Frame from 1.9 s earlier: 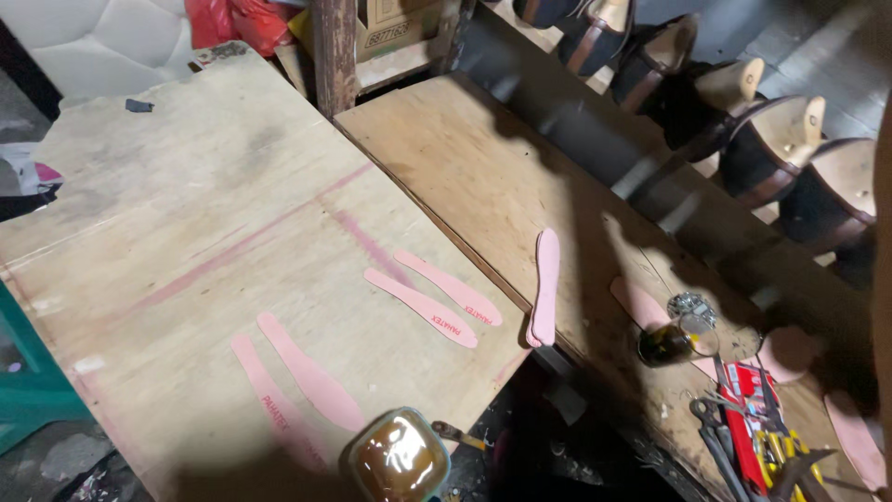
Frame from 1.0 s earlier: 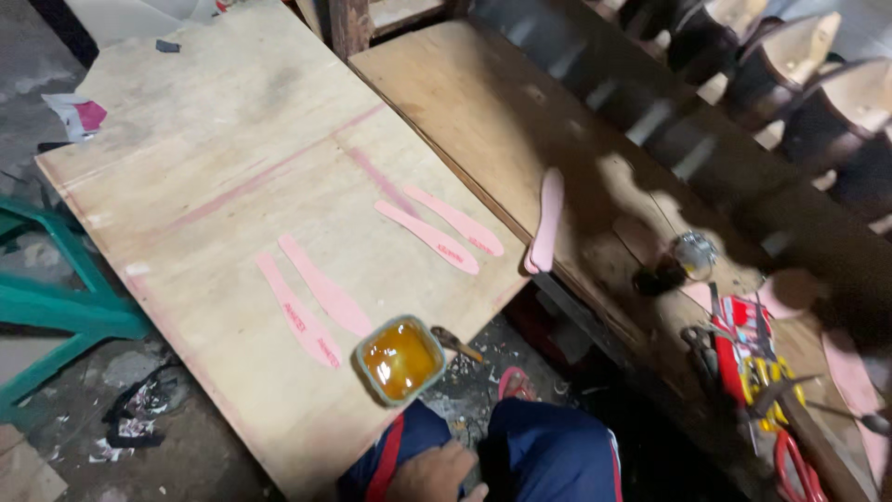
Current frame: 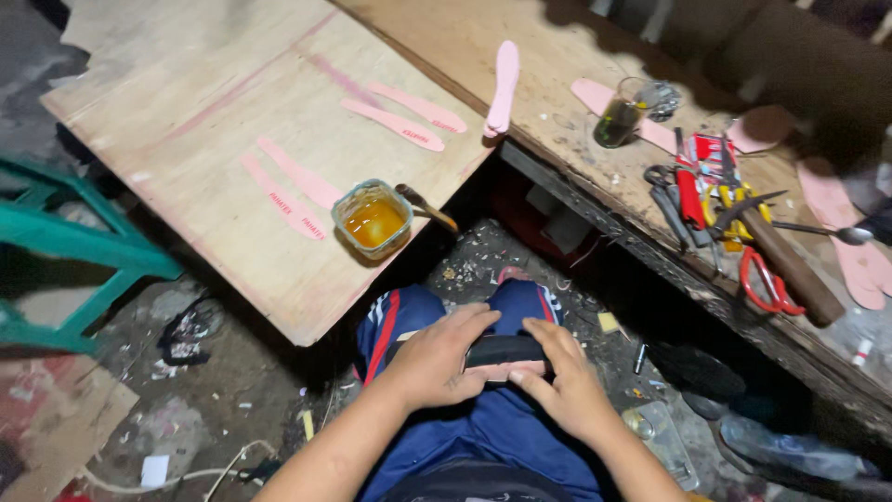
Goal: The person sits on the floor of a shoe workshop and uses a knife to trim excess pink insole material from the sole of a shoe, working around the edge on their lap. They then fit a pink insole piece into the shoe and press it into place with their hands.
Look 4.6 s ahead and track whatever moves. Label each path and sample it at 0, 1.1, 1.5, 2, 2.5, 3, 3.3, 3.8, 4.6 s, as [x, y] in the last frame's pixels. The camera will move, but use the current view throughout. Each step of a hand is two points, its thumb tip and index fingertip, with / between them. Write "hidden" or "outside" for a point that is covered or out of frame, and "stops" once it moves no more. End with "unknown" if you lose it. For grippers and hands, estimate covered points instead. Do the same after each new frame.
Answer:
black shoe on a last: [495, 357] [465, 337] [432, 340] [461, 344] [463, 336] stops
pink insole piece: [283, 199] [283, 199] [283, 199] [155, 237] [500, 293] [507, 320] [490, 335] [482, 338] [478, 336]
left hand: [481, 377]/[493, 317] [422, 364]/[415, 333] [318, 243]/[303, 223] [227, 272]/[197, 255] [457, 377]/[444, 341] [424, 345]/[408, 306] [430, 359]/[419, 310] [430, 360]/[417, 313] [421, 353]/[414, 312]
right hand: [521, 373]/[532, 319] [478, 243]/[474, 236] [442, 329]/[445, 304] [520, 307]/[513, 294] [516, 345]/[511, 332] [577, 336]/[574, 322] [559, 323]/[553, 314] [547, 324]/[542, 316] [544, 323]/[540, 314]

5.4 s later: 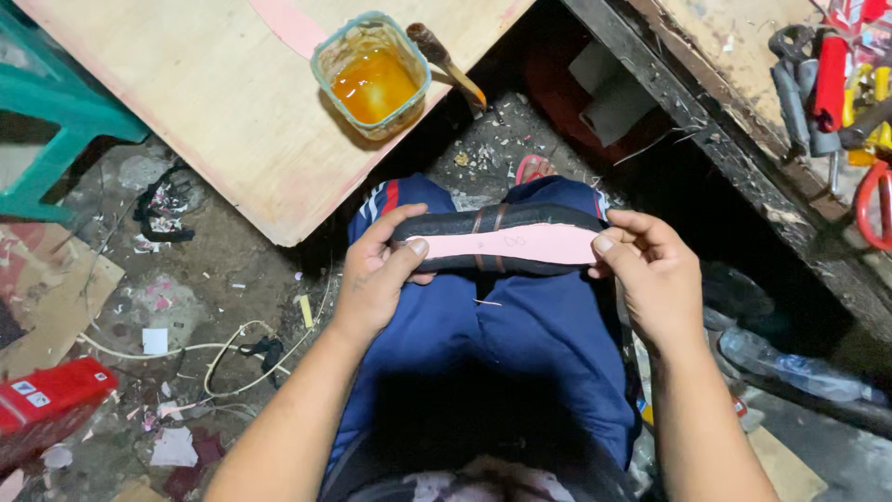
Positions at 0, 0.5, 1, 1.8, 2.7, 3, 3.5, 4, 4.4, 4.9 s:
black shoe on a last: [499, 240] [497, 241] [499, 240] [499, 241] [508, 242] [500, 239] [498, 227] [492, 229] [487, 226] [496, 224]
pink insole piece: [502, 244] [503, 245] [504, 243] [508, 252] [518, 252] [507, 242] [502, 223] [493, 221] [487, 220] [501, 217]
hammer with wooden handle: [872, 123] [872, 123] [872, 123] [872, 123] [872, 123] outside [694, 279] [572, 256] [543, 240] [622, 252]
left hand: [421, 246]/[423, 210] [417, 248]/[420, 212] [424, 251]/[423, 214] [482, 261]/[455, 227] [468, 256]/[454, 223] [451, 239]/[430, 200] [445, 210]/[430, 197] stops
right hand: [601, 242]/[604, 221] [595, 249]/[603, 244] [592, 247]/[617, 225] [499, 261]/[590, 202] [706, 207]/[730, 182] [880, 183]/outside [660, 305]/[671, 289] [553, 289]/[581, 247] [547, 276]/[572, 261] [561, 283]/[564, 277]

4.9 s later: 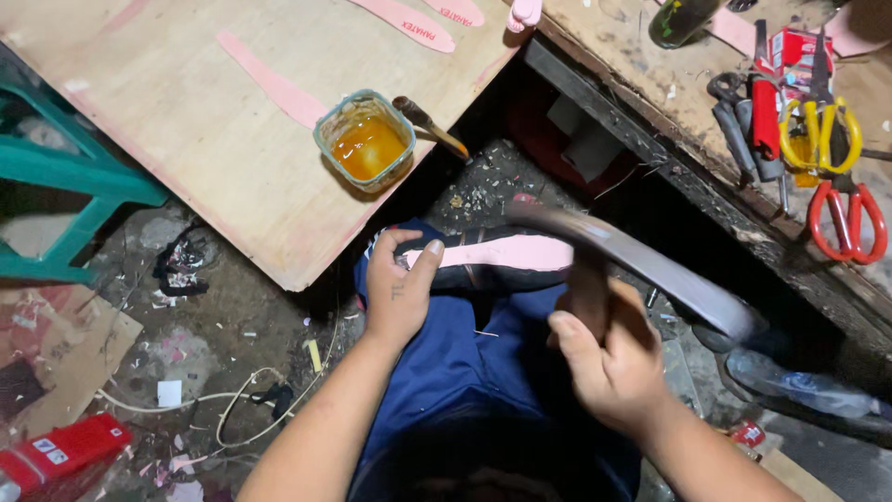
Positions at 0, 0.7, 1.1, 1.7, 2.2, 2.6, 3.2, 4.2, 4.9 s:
black shoe on a last: [485, 259] [490, 263] [477, 263] [491, 276] [513, 286] [480, 304] [450, 323] [451, 311] [452, 312]
pink insole piece: [488, 252] [492, 258] [483, 257] [490, 279] [530, 297] [481, 305] [453, 326] stops
hammer with wooden handle: [592, 276] [492, 289] [503, 265] [628, 253] outside outside hidden hidden hidden
red utility knife: [765, 112] [765, 112] [765, 112] [765, 112] [765, 112] [765, 112] [830, 92] [495, 243] [486, 250]
left hand: [435, 246]/[418, 238] [445, 294]/[428, 246] [444, 294]/[429, 245] [450, 316]/[425, 267] [518, 311]/[528, 264] [486, 304]/[495, 254] [422, 271]/[461, 260] [412, 210]/[470, 227] [417, 216]/[472, 219]
right hand: [543, 308]/[548, 303] [497, 329]/[511, 296] [487, 308]/[501, 272] [610, 300]/[635, 275] [866, 245]/outside [805, 187]/[840, 170] [853, 94]/[837, 92] [503, 268]/[495, 229] [493, 275]/[487, 236]

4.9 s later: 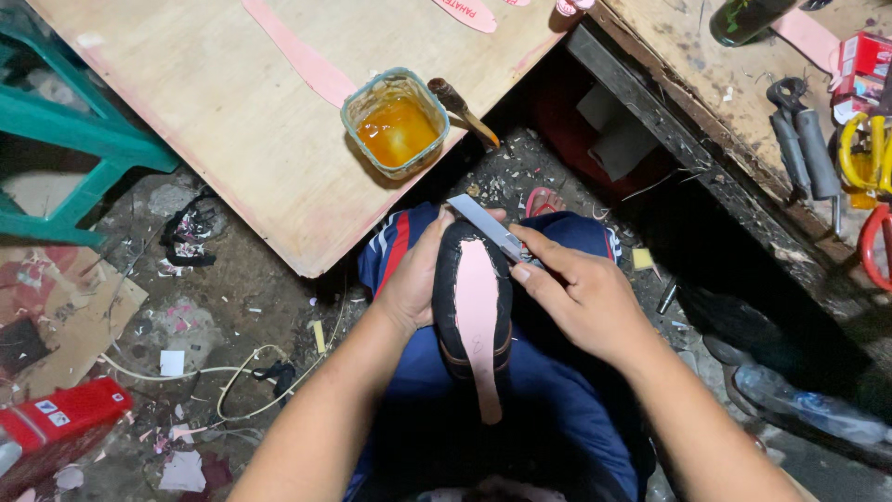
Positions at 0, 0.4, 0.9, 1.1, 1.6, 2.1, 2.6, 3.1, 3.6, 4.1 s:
black shoe on a last: [474, 312] [479, 316] [475, 313] [473, 320] [410, 284] [391, 290] [396, 296] [410, 294] [414, 300] [446, 317]
pink insole piece: [478, 325] [484, 330] [480, 327] [478, 330] [421, 278] [407, 285] [416, 289] [429, 293] [436, 301] [465, 318]
red utility knife: [519, 252] [516, 252] [530, 318] [594, 289] [472, 313] [433, 341] [423, 342] [441, 349] [462, 359] [543, 332]
left hand: [445, 208]/[502, 216] [455, 214]/[506, 215] [446, 208]/[504, 211] [436, 211]/[504, 227] [319, 244]/[360, 203] [297, 263]/[332, 224] [312, 278]/[342, 240] [337, 279]/[355, 241] [346, 291]/[364, 251] [407, 316]/[418, 266]
right hand: [523, 279]/[518, 235] [523, 277]/[516, 234] [542, 329]/[534, 284] [581, 316]/[580, 282] [487, 337]/[473, 286] [452, 355]/[427, 319] [443, 361]/[422, 317] [447, 366]/[432, 318] [468, 378]/[453, 331] [495, 371]/[503, 306]

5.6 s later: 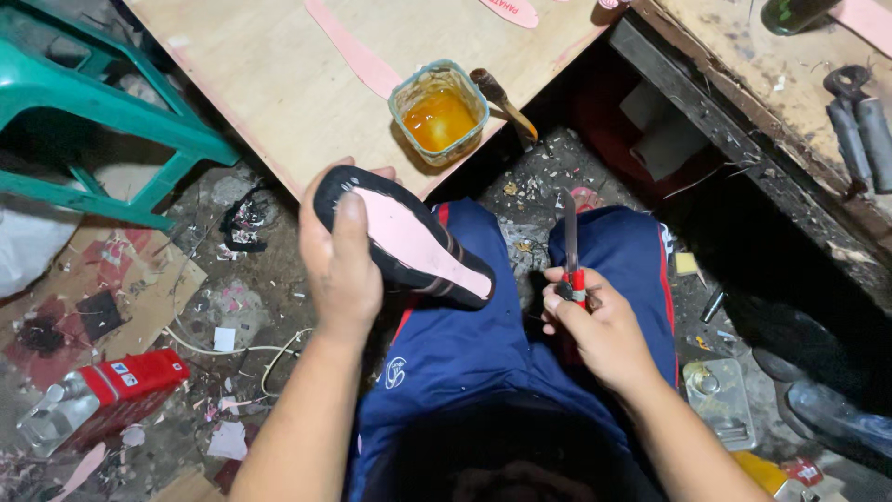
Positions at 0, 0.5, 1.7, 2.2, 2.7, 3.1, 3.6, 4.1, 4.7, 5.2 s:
black shoe on a last: [404, 240] [397, 222] [418, 215] [414, 218] [413, 217] [412, 217] [410, 220] [406, 224] [388, 243] [399, 268]
pink insole piece: [413, 244] [405, 224] [424, 221] [421, 222] [420, 220] [420, 220] [418, 224] [414, 227] [398, 241] [412, 269]
red utility knife: [574, 279] [528, 296] [479, 266] [479, 271] [479, 271] [477, 273] [482, 283] [488, 287] [554, 284] [502, 284]
left hand: [352, 201]/[353, 165] [366, 178]/[361, 142] [402, 163]/[412, 137] [399, 167]/[408, 142] [399, 168]/[406, 141] [399, 171]/[405, 143] [394, 173]/[399, 146] [387, 181]/[389, 156] [357, 213]/[337, 190] [397, 258]/[347, 216]
right hand: [553, 299]/[550, 271] [529, 284]/[512, 274] [475, 267]/[485, 270] [479, 277]/[488, 278] [481, 276]/[488, 279] [477, 276]/[489, 284] [481, 290]/[491, 296] [487, 294]/[496, 300] [533, 297]/[538, 269] [471, 310]/[472, 285]

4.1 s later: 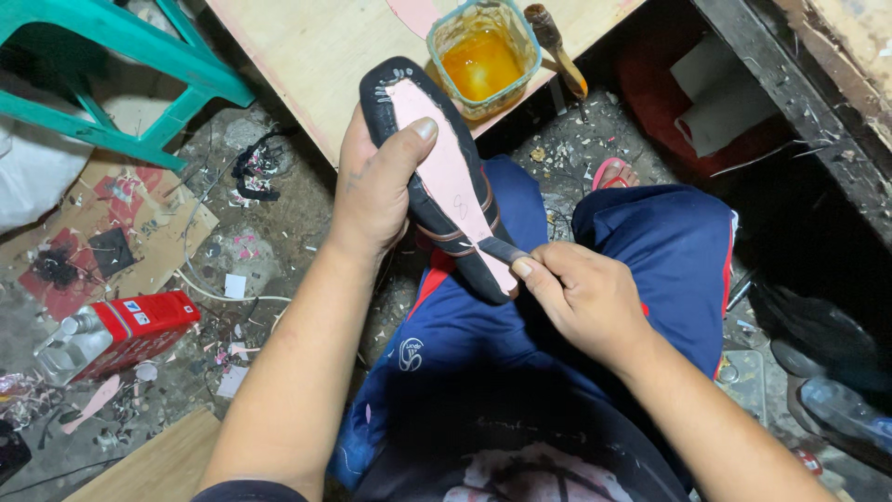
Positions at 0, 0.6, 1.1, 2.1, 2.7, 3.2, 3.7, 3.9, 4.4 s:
black shoe on a last: [440, 181] [418, 201] [431, 230] [400, 249] [403, 250] [400, 243] [405, 220] [410, 213] [429, 215]
pink insole piece: [449, 185] [428, 200] [446, 232] [411, 248] [413, 250] [410, 243] [412, 226] [418, 216] [442, 222]
red utility knife: [521, 258] [594, 261] [538, 257] [493, 276] [496, 285] [504, 288] [519, 283] [577, 308] [555, 228]
left hand: [424, 129]/[427, 101] [387, 165]/[365, 136] [431, 219]/[377, 166] [379, 244]/[319, 193] [382, 245]/[320, 191] [377, 237]/[324, 183] [378, 206]/[340, 150] [387, 193]/[350, 138] [428, 203]/[379, 136]
right hand: [520, 266]/[528, 273] [568, 272]/[577, 243] [501, 281]/[505, 254] [500, 312]/[490, 273] [507, 315]/[495, 282] [518, 317]/[507, 284] [534, 314]/[522, 281] [540, 316]/[543, 264] [513, 236]/[512, 225]

